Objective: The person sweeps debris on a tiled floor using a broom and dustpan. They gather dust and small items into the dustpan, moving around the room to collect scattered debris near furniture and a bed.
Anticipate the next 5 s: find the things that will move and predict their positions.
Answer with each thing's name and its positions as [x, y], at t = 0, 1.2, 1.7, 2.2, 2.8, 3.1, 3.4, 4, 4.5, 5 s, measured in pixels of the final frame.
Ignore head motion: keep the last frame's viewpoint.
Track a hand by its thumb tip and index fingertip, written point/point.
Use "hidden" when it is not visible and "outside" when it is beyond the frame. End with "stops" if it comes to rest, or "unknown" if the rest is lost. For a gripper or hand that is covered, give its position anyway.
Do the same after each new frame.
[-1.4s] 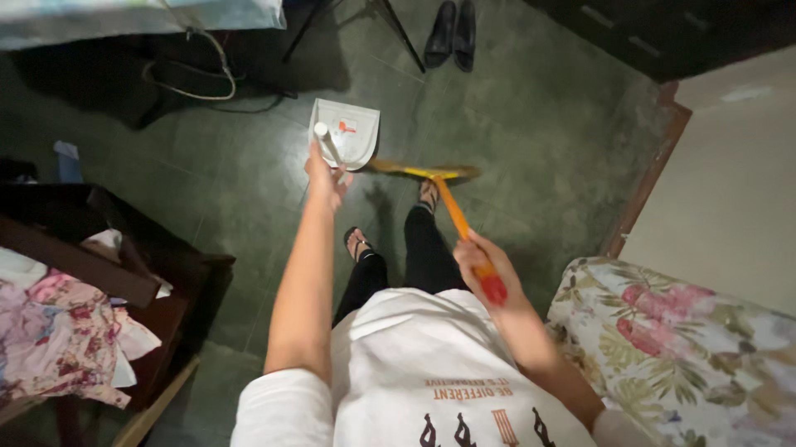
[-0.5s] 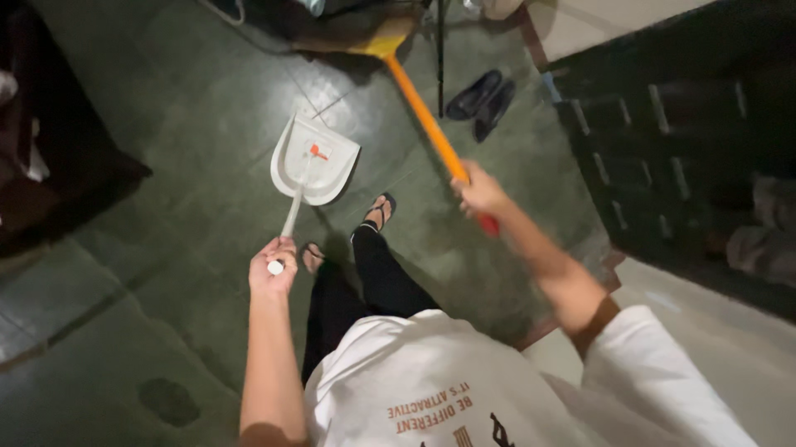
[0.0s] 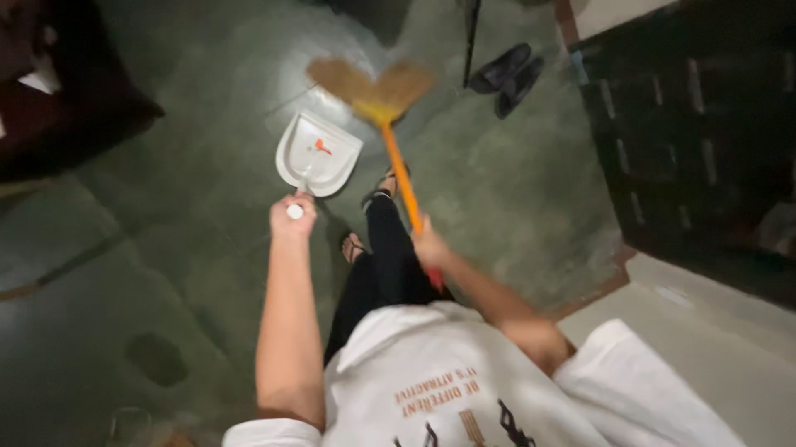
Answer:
orange-handled broom: [396, 159] [432, 240] [412, 274] [598, 334] [561, 281] [605, 298] [549, 289] [627, 307] [497, 300] [498, 331]
white long-handled dustpan: [317, 156] [326, 190] [333, 197] [452, 221] [503, 235] [501, 235] [498, 236] [476, 249] [442, 251] [424, 261]
left hand: [293, 196]/[297, 191] [300, 217]/[303, 215] [304, 232]/[305, 232] [408, 255]/[410, 258] [471, 254]/[473, 252] [471, 254]/[472, 253] [469, 253]/[470, 251] [431, 273]/[435, 275] [406, 271]/[409, 273] [379, 297]/[383, 300]
right hand: [410, 229]/[419, 213] [462, 329]/[465, 308] [447, 355]/[448, 333] [579, 372]/[575, 383] [547, 337]/[543, 331] [599, 363]/[599, 351] [530, 349]/[538, 339] [619, 382]/[620, 369] [494, 369]/[493, 356] [533, 426]/[524, 402]

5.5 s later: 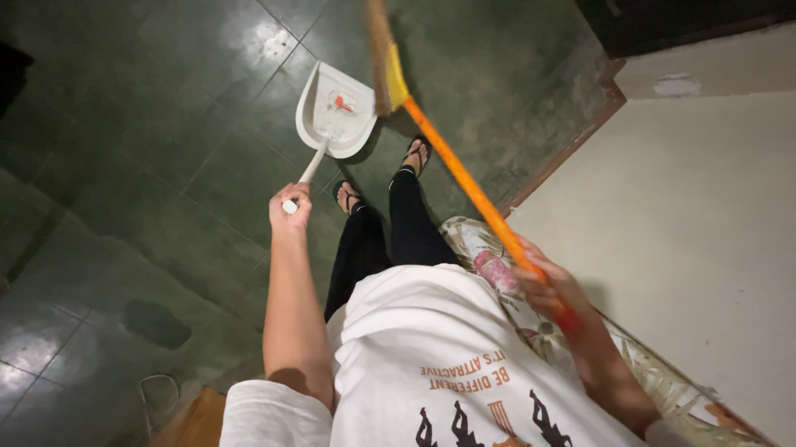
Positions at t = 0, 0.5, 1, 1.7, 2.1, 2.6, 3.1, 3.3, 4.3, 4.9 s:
orange-handled broom: [438, 144] [479, 62] [350, 114] [350, 149] [412, 152] [583, 112] [471, 148] [497, 164] [641, 112] [619, 99]
white long-handled dustpan: [335, 114] [300, 134] [271, 146] [264, 148] [273, 134] [384, 119] [404, 106] [406, 108] [450, 112] [476, 101]
left hand: [290, 182]/[296, 182] [267, 207]/[274, 203] [243, 190]/[239, 194] [245, 192]/[243, 195] [257, 203]/[260, 206] [354, 159]/[355, 161] [380, 137]/[386, 134] [380, 139]/[382, 136] [413, 158]/[413, 162] [444, 140]/[443, 143]
right hand: [529, 253]/[507, 232] [502, 134]/[502, 124] [386, 179]/[389, 163] [392, 213]/[396, 194] [503, 273]/[500, 245] [579, 139]/[578, 147] [489, 226]/[493, 209] [535, 261]/[537, 241] [626, 182]/[635, 167] [603, 148]/[605, 139]

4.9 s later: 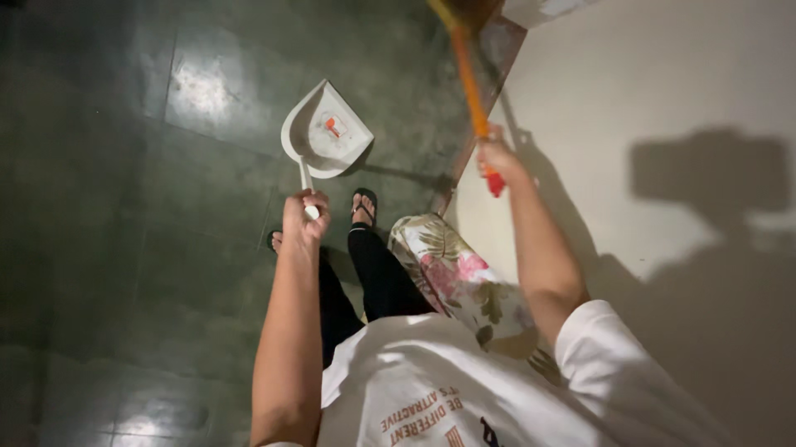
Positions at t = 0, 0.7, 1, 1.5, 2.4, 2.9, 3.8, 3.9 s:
orange-handled broom: [468, 72] [467, 130] [377, 192] [467, 167] [291, 315] [418, 220] [374, 306] [392, 301]
white long-handled dustpan: [325, 133] [330, 132] [326, 141] [308, 162] [251, 236] [270, 239] [284, 242] [283, 242]
left hand: [310, 186]/[310, 190] [307, 171]/[309, 170] [311, 168]/[311, 167] [260, 224]/[264, 227] [222, 269]/[222, 269] [243, 287]/[242, 291] [251, 286]/[252, 288] [252, 291]/[252, 293]
right hand: [472, 132]/[475, 118] [470, 203]/[474, 192] [425, 270]/[421, 257] [506, 258]/[502, 253] [342, 397]/[344, 372] [424, 293]/[427, 278] [416, 411]/[420, 383] [415, 389]/[420, 369]

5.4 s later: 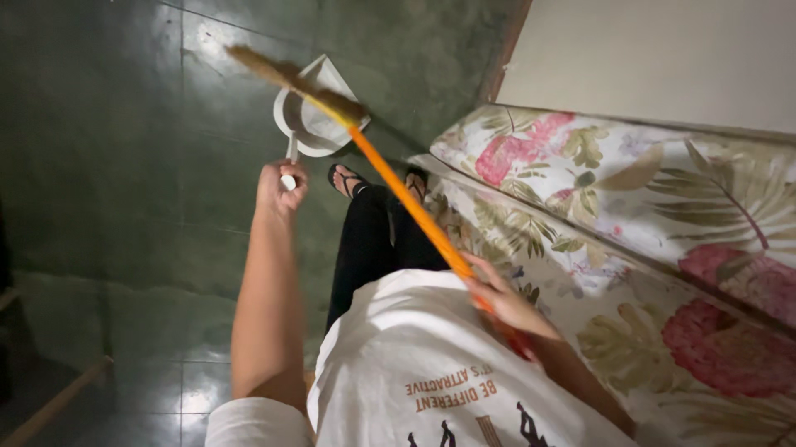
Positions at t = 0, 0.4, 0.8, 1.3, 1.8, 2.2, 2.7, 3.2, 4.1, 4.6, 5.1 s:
orange-handled broom: [388, 176] [485, 174] [384, 167] [503, 39] outside [308, 106] [350, 58] [219, 119] [198, 203] [172, 133] [192, 246]
white long-handled dustpan: [316, 115] [334, 116] [330, 123] [286, 123] [247, 125] [244, 131] [240, 139] [222, 154] [153, 236] [162, 240] [165, 248]
left hand: [290, 160]/[288, 162] [302, 173]/[303, 175] [306, 169]/[305, 169] [257, 207]/[260, 205] [229, 201]/[228, 204] [220, 183]/[220, 189] [230, 175]/[227, 176] [239, 203]/[239, 204] [172, 264]/[171, 270] [169, 269]/[170, 274] [167, 270]/[165, 272]
right hand: [467, 282]/[460, 257] [498, 250]/[498, 245] [437, 247]/[432, 234] [542, 127]/[542, 132] [383, 63]/[389, 48] [376, 159]/[371, 139] [415, 121]/[415, 96] [349, 141]/[342, 115] [288, 233]/[279, 209] [273, 173]/[268, 144] [280, 256]/[273, 231]

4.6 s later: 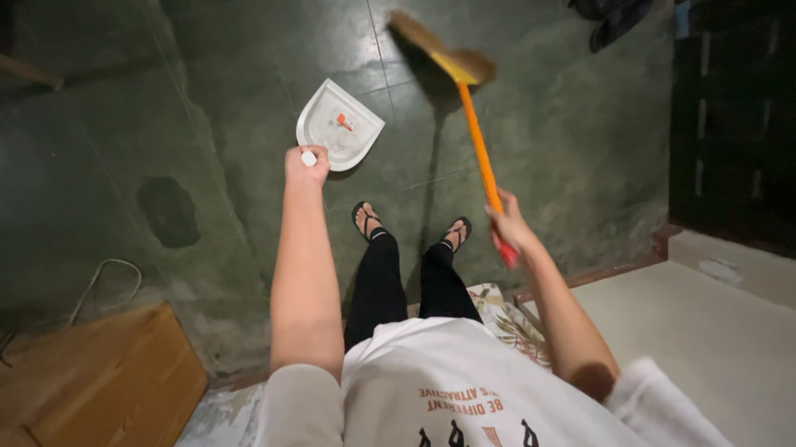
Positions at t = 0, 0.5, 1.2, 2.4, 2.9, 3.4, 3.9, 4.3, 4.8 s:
orange-handled broom: [474, 124] [407, 176] [402, 175] outside outside [365, 33] outside [248, 75] [243, 63]
white long-handled dustpan: [337, 128] [336, 134] [320, 149] [289, 41] [286, 36] [266, 42] [172, 82] [162, 88] [163, 80]
left hand: [308, 142]/[303, 144] [312, 142]/[309, 141] [289, 171]/[285, 173] [265, 84]/[263, 86] [260, 76]/[258, 78] [249, 91]/[247, 95] [164, 136]/[161, 141] [150, 125]/[145, 129] [150, 124]/[148, 130]
right hand: [487, 208]/[497, 192] [454, 253]/[455, 233] [435, 246]/[438, 230] [419, 59]/[424, 44] [478, 74]/[476, 57] [457, 94]/[456, 83] [263, 13]/[271, 6] [324, 139]/[330, 117] [310, 131]/[316, 112]

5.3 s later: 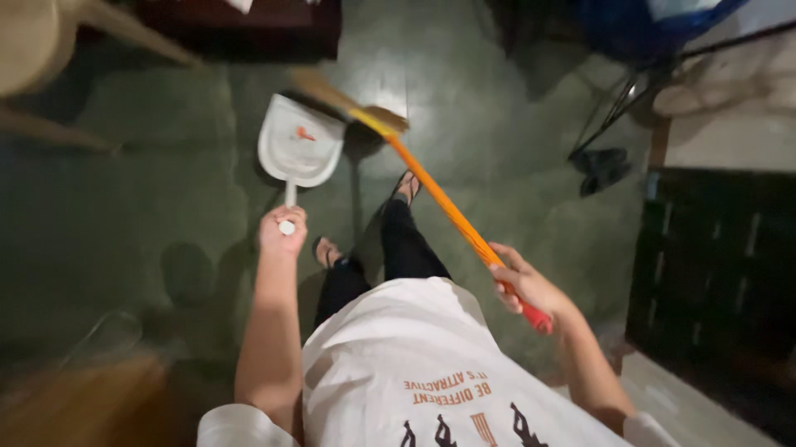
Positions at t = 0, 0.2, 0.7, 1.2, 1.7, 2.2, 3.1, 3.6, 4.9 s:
orange-handled broom: [425, 180] [488, 126] outside outside outside outside outside outside outside
white long-handled dustpan: [300, 144] [364, 103] outside outside outside outside outside outside outside
left hand: [288, 204]/[290, 206] [332, 159]/[337, 162] [399, 52]/[396, 58] outside [399, 7]/[393, 7] outside outside outside [412, 13]/[410, 19]
right hand: [493, 268]/[488, 247] [532, 219]/[530, 202] [545, 3]/outside outside outside outside outside [525, 49]/[520, 26] outside

